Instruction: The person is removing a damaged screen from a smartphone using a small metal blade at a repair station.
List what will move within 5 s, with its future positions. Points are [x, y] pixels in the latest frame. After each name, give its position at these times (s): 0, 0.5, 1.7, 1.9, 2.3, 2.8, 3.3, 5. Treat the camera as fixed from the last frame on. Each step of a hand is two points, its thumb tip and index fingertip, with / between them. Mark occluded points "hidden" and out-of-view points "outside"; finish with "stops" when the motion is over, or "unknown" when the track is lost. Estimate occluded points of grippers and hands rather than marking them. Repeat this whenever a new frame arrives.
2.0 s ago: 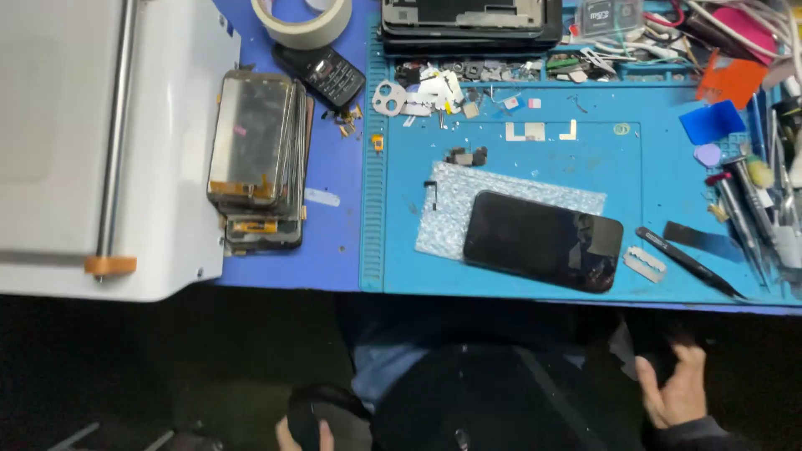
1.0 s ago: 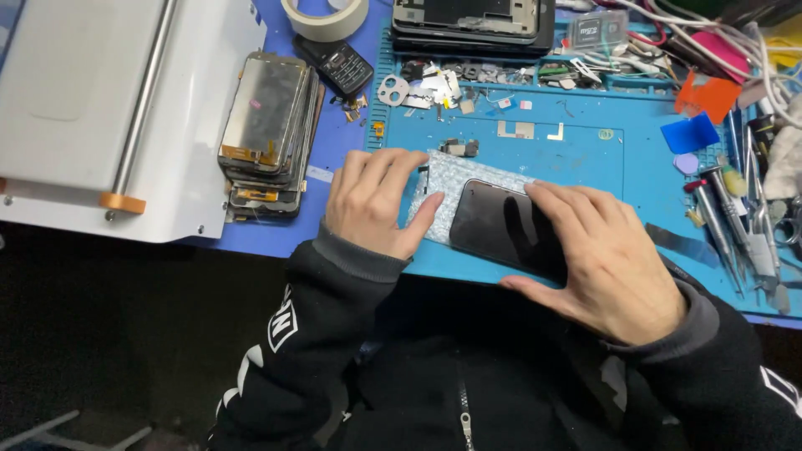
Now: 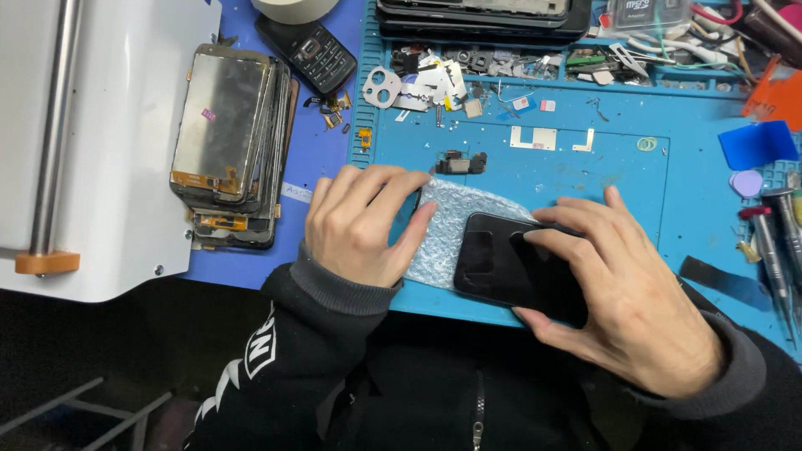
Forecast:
cracked black smartphone screen: [533, 267] [557, 285] [553, 288] [549, 293] [553, 296] [546, 289] [547, 291] [545, 283]
bubble wrap pouch: [491, 243] [513, 272] [507, 286] stops
earpiece speaker with flex cable: [454, 165] [454, 165] [454, 165] [454, 165] [454, 165] [436, 173] [420, 188] outside
left hand: [427, 205]/[421, 181] [424, 207]/[398, 170] [408, 206]/[408, 185] [406, 209]/[404, 189] [396, 219]/[397, 185] [402, 210]/[408, 196] [382, 210]/[387, 196] outside
right hand: [527, 317]/[531, 231] [564, 335]/[557, 269] [555, 345]/[560, 269] [553, 353]/[558, 276] [558, 353]/[565, 279] [551, 347]/[557, 276] [552, 348]/[555, 269] [548, 341]/[555, 266]

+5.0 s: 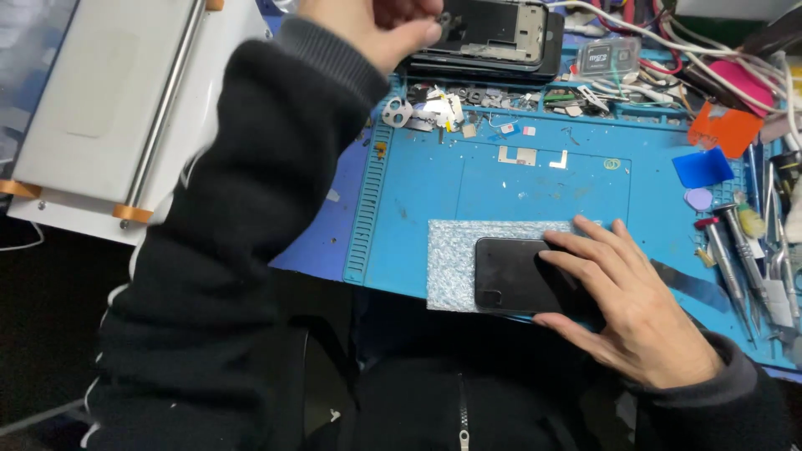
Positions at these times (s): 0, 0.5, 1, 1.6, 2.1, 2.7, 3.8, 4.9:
cracked black smartphone screen: [543, 276] [543, 276] [524, 280] [525, 252] [486, 258] [477, 269] [485, 243] [469, 221]
right hand: [543, 322]/[547, 254] [541, 319]/[546, 251] [526, 324]/[527, 246] [507, 303]/[572, 196] [478, 315]/[551, 206] [526, 350]/[574, 239] unknown

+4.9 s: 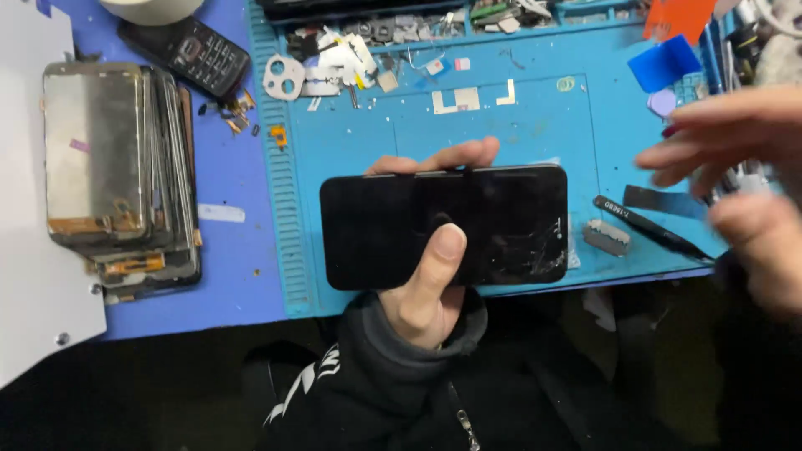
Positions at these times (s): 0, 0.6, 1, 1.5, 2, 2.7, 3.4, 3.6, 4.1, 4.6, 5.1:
cracked black smartphone screen: [444, 228] [483, 232] [476, 202] [475, 201] [477, 221] [478, 222] [470, 231] [467, 233] [465, 227] stops
left hand: [457, 228]/[420, 171] [474, 240]/[444, 162] [423, 211]/[437, 156] [438, 205]/[437, 155] [491, 230]/[433, 160] [486, 222]/[439, 166] [498, 227]/[430, 170] [493, 231]/[426, 172] [504, 218]/[430, 162] [503, 216]/[428, 166] [483, 208]/[429, 163]
right hand: [672, 240]/[672, 124] [554, 311]/[591, 176] [549, 266]/[573, 134] [547, 273]/[582, 136] [600, 230]/[583, 229] [602, 229]/[587, 233] [605, 238]/[595, 247] [601, 240]/[596, 251] [599, 230]/[590, 238] [599, 231]/[588, 242] [596, 228]/[584, 232]

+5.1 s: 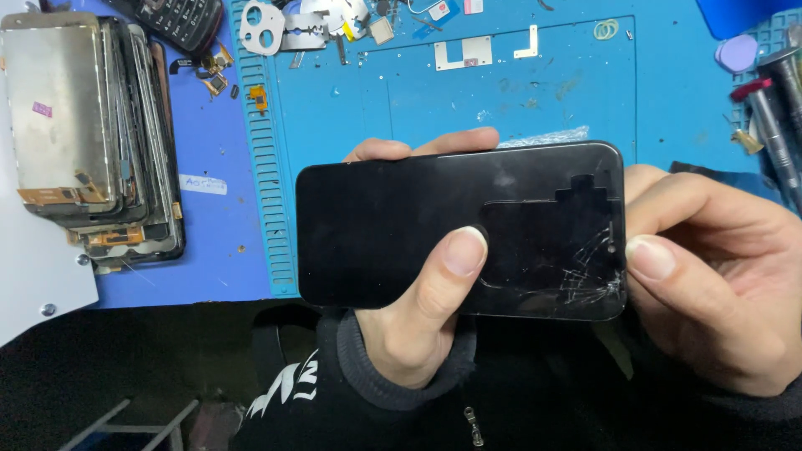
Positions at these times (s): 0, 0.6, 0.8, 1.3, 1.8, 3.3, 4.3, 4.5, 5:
cracked black smartphone screen: [461, 232] [456, 234] [451, 231] [451, 228] [448, 231] [440, 219] [457, 231] [393, 229] [363, 223]
left hand: [476, 231]/[409, 153] [499, 251]/[401, 153] [486, 255]/[393, 153] [494, 242]/[398, 151] [493, 247]/[393, 152] [459, 265]/[393, 148] [458, 220]/[408, 121] [411, 213]/[348, 124] [355, 214]/[316, 144]
right hand: [645, 244]/[627, 247] [644, 244]/[622, 244] [643, 247]/[622, 250] [643, 249]/[618, 251] [643, 249]/[623, 253] [623, 234]/[601, 242] [610, 290]/[604, 282] [757, 241]/[742, 238] [663, 244]/[674, 202]

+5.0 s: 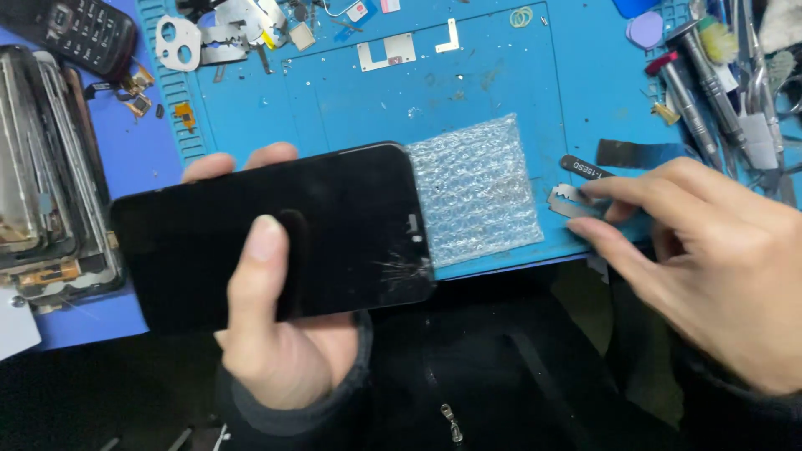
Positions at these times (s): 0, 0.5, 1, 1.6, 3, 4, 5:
cracked black smartphone screen: [276, 241] [336, 234] [339, 237] [335, 227] [359, 209] [357, 225] [353, 251]
double-edge razor blade: [578, 204] [561, 206] [568, 206] [569, 205] [542, 226] [532, 224] [528, 221]
left hand: [259, 233]/[220, 168] [339, 223]/[295, 144] [352, 229]/[302, 145] [350, 222]/[298, 145] [397, 207]/[323, 153] [417, 221]/[327, 173] [431, 241]/[340, 215]
right hand: [587, 227]/[593, 185] [565, 219]/[572, 191] [569, 219]/[578, 184] [572, 217]/[583, 181] [551, 207]/[553, 209] [534, 211]/[547, 210] [531, 208]/[528, 213]

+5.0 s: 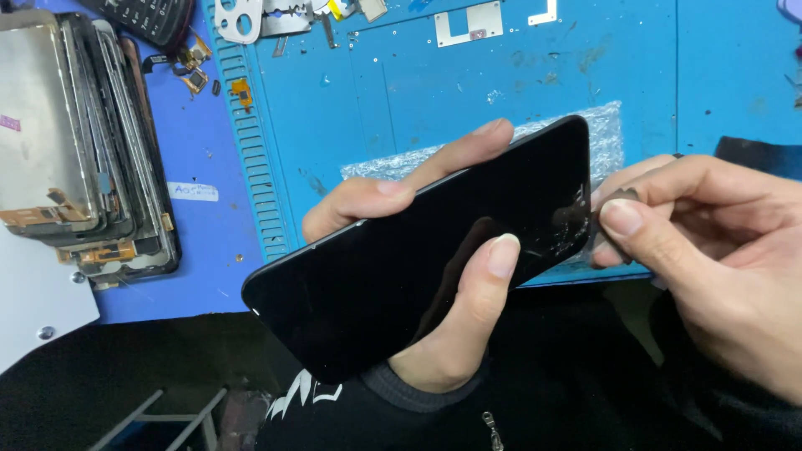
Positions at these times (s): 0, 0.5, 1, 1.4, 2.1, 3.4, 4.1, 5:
cracked black smartphone screen: [424, 252] [429, 257] [434, 262] [433, 252] [437, 252] [437, 270] [435, 277] [431, 266]
double-edge razor blade: [614, 223] [612, 220] [618, 218] [652, 217] [626, 219] [619, 214] stops
left hand: [512, 244]/[413, 211] [517, 252]/[409, 217] [523, 253]/[408, 231] [517, 253]/[401, 225] [520, 250]/[402, 219] [529, 257]/[406, 238] [529, 258]/[414, 236] [524, 256]/[424, 230]
right hand: [616, 207]/[610, 211] [612, 201]/[608, 207] [619, 200]/[619, 210] [657, 192]/[664, 203] [626, 198]/[631, 214] [616, 201]/[628, 213] [611, 204]/[622, 211] [614, 204]/[621, 216]

